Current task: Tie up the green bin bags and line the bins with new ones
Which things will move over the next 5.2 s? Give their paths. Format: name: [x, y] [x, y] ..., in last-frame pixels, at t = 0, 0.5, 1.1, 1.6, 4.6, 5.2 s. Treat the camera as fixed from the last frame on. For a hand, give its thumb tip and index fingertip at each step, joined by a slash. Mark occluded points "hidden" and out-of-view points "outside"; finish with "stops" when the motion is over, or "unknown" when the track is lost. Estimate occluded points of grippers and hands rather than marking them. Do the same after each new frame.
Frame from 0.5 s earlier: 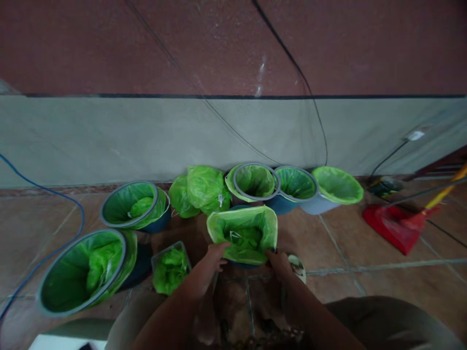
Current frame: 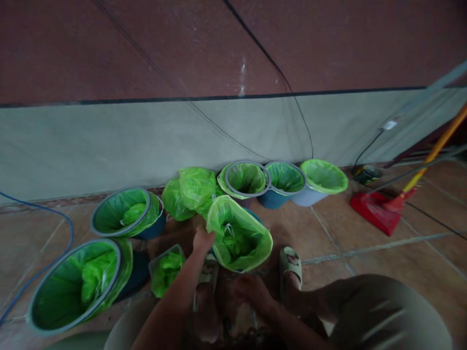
filled green drawstring bag: [239, 234] [239, 234] [234, 233] [231, 225] [244, 236] [242, 236]
left hand: [214, 232]/[206, 230] [208, 238]/[208, 235] [204, 223]/[205, 228] [188, 211]/[188, 216] [215, 230]/[212, 226] [212, 240]/[214, 245]
right hand: [234, 277]/[235, 285] [263, 223]/[261, 224] [261, 224]/[259, 229] [269, 219]/[268, 224] unknown

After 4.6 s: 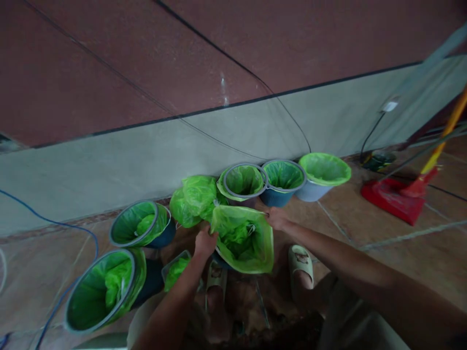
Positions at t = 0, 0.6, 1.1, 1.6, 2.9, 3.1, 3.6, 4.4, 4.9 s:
left hand: [214, 234]/[213, 231] [212, 244]/[214, 248] [206, 223]/[210, 227] [239, 194]/[240, 197] [247, 212]/[250, 221] [245, 214]/[247, 220] [242, 221]/[249, 222] [233, 219]/[234, 223] [239, 207]/[237, 215]

